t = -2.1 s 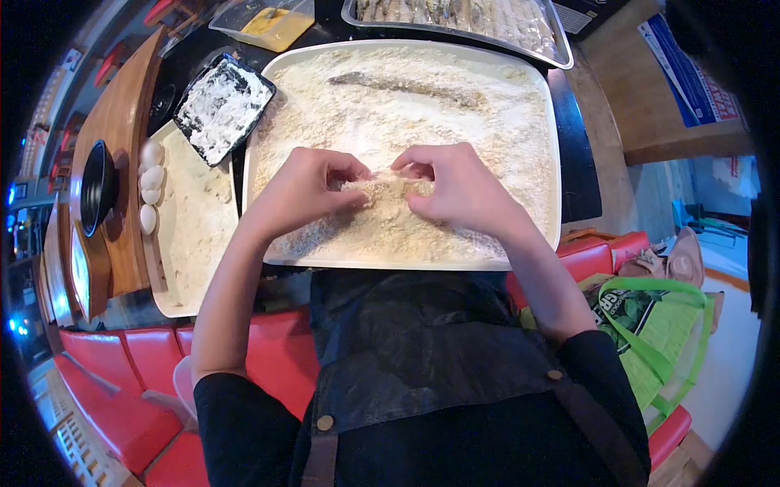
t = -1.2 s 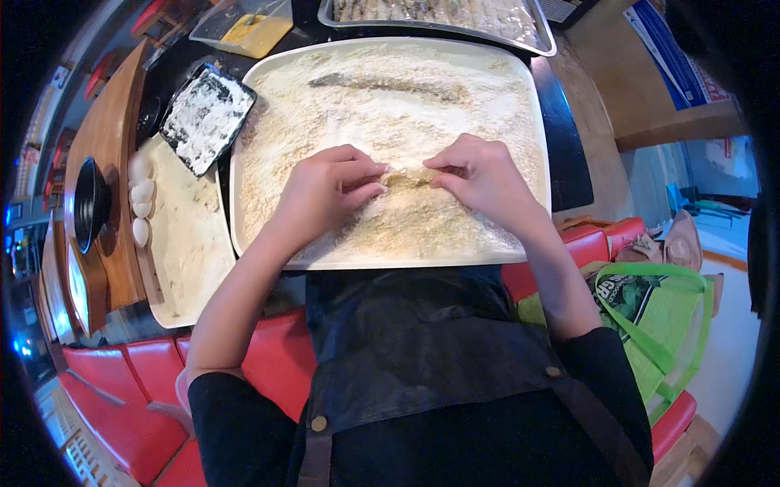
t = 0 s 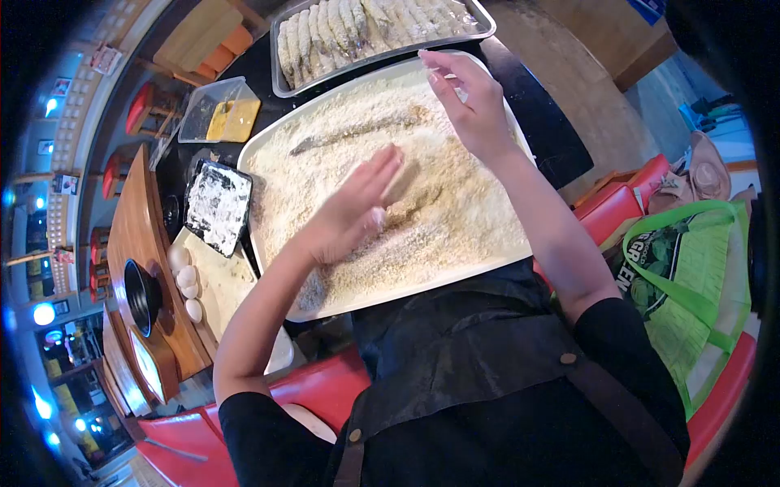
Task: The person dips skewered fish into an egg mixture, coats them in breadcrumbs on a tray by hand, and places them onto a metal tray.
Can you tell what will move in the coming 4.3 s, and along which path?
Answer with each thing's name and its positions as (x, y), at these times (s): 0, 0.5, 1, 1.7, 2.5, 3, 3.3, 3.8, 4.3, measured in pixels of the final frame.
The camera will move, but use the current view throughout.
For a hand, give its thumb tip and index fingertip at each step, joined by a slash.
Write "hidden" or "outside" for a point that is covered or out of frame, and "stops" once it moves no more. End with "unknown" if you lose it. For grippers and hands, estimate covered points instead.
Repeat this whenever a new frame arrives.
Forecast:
breaded fish stick: (380, 202) (375, 213) (377, 217) (367, 207) (357, 197) (363, 187) (362, 186) (386, 204) hidden
left hand: (387, 225)/(401, 160) (380, 252)/(389, 178) (381, 270)/(399, 202) (380, 197)/(390, 145) (308, 186)/(312, 195) (382, 179)/(372, 163) (379, 199)/(372, 153) (412, 219)/(410, 152) (426, 217)/(423, 158)
right hand: (431, 75)/(423, 55) (463, 52)/(457, 38) (474, 46)/(468, 35) (473, 46)/(466, 37) (468, 49)/(463, 42) (399, 165)/(391, 143) (410, 120)/(405, 99) (452, 65)/(449, 58) (466, 56)/(461, 52)

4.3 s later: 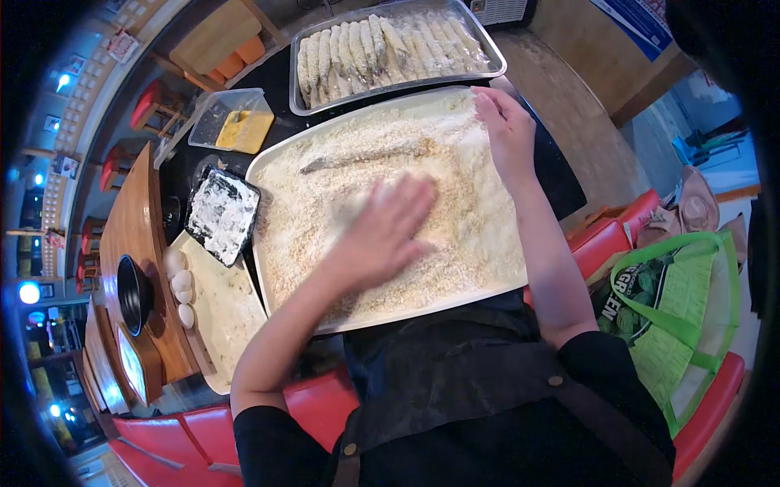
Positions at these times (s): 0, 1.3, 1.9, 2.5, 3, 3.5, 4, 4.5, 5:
left hand: (429, 245)/(430, 189) (333, 256)/(329, 233) stops
right hand: (478, 94)/(473, 90) (412, 50)/(394, 44) (390, 44)/(372, 20) outside (400, 45)/(388, 43) (357, 11)/(374, 6) (376, 22)/(389, 17) (356, 12)/(369, 3) (345, 33)/(352, 22)

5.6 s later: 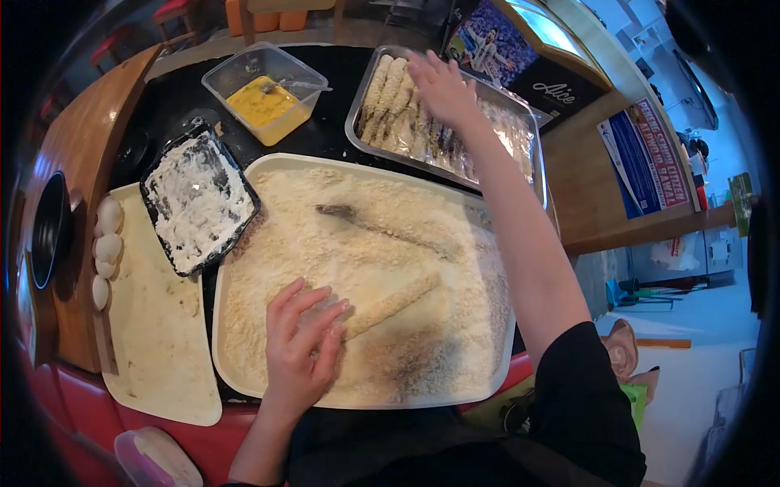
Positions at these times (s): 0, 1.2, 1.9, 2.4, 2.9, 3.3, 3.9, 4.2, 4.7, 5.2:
breaded fish stick: (388, 306) hidden (408, 292) (415, 320) (411, 315) (377, 323) (376, 331) (375, 330) (377, 330) (381, 327)
left hand: (333, 327)/(342, 305) (417, 330)/(439, 276) (416, 300)/(419, 273) (421, 326)/(417, 314) (406, 328)/(424, 300) (366, 336)/(365, 316) (362, 333)/(362, 322) (367, 335)/(366, 319) (368, 335)/(377, 325) (371, 329)/(374, 312)
right hand: (407, 70)/(411, 53) (550, 220)/(556, 194) (448, 285)/(446, 260) (453, 316)/(451, 286) (443, 319)/(437, 297) (404, 334)/(395, 313) (400, 343)/(394, 327) (391, 337)/(387, 325) (396, 339)/(394, 326) (400, 335)/(394, 318)

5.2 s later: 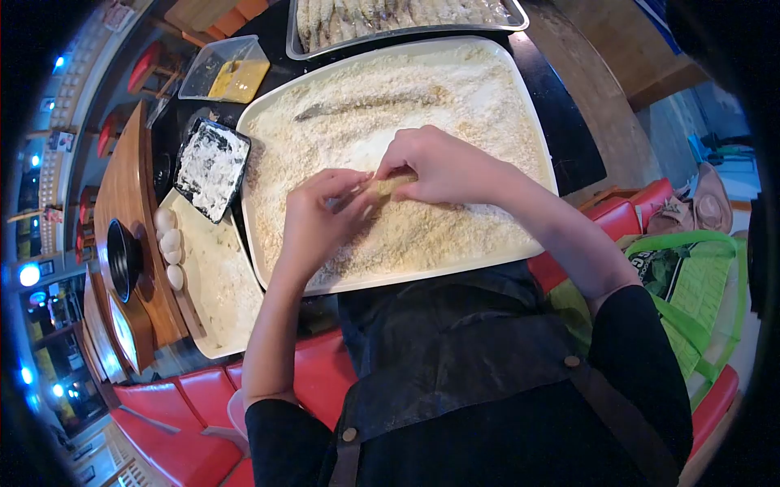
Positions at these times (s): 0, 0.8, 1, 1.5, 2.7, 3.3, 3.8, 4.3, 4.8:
breaded fish stick: (379, 191) (383, 174) (384, 170) (387, 159) hidden hidden (349, 156) (386, 154) (390, 156)
left hand: (368, 196)/(365, 179) (419, 213)/(430, 154) (414, 198)/(419, 138) (396, 161)/(391, 138) (436, 208)/(441, 143) (393, 172)/(385, 111) (345, 141)/(326, 89) (397, 181)/(388, 112) (402, 157)/(388, 114)
right hand: (398, 192)/(387, 177) (439, 87)/(434, 68) (446, 84)/(439, 69) (421, 142)/(411, 123) (476, 59)/(472, 41) (475, 57)/(471, 41) (479, 57)/(472, 41) (476, 59)/(472, 44) (437, 105)/(430, 92)

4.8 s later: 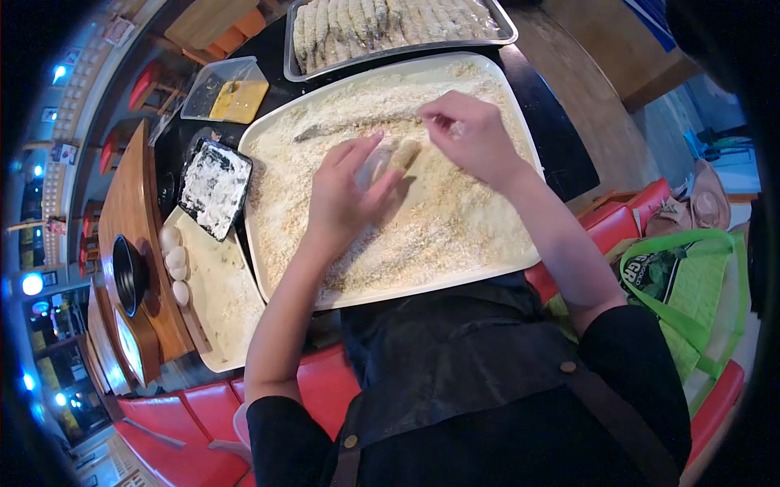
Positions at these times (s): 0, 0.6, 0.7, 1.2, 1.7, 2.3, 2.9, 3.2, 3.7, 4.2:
breaded fish stick: (385, 175) (392, 187) (385, 181) (382, 191) (368, 208) (370, 210) (367, 208) (371, 211) hidden hidden
left hand: (397, 175)/(382, 135) (401, 180)/(398, 164) (394, 173)/(390, 151) (368, 194)/(363, 159) (357, 219)/(349, 207) (359, 219)/(355, 207) (360, 217)/(353, 204) (358, 222)/(356, 205) (410, 243)/(417, 187) (431, 245)/(436, 176)
right hand: (430, 124)/(422, 111) (431, 145)/(414, 133) (433, 152)/(418, 139) (417, 174)/(399, 151) (392, 196)/(380, 187) (394, 213)/(380, 199) (392, 204)/(379, 190) (394, 211)/(378, 194) (399, 137)/(387, 117) (443, 88)/(428, 74)

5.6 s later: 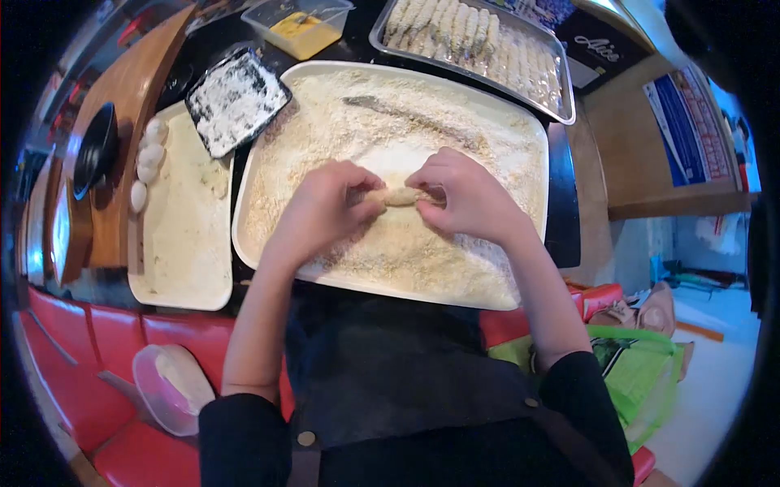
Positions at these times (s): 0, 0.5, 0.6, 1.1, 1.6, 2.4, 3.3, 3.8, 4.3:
breaded fish stick: (397, 196) (394, 213) (393, 207) (382, 207) (355, 212) (392, 206) (391, 205) hidden hidden
left hand: (378, 212)/(376, 185) (380, 216)/(380, 202) (379, 204)/(380, 188) (370, 217)/(374, 187) (323, 219)/(321, 206) (369, 217)/(374, 200) (383, 216)/(383, 203) (433, 251)/(465, 198) (424, 209)/(446, 150)
right hand: (424, 202)/(415, 185) (405, 220)/(401, 200) (402, 217)/(400, 199) (410, 212)/(405, 192) (386, 219)/(381, 199) (441, 185)/(439, 160) (398, 217)/(400, 204) (550, 131)/(548, 113) (553, 129)/(559, 111)

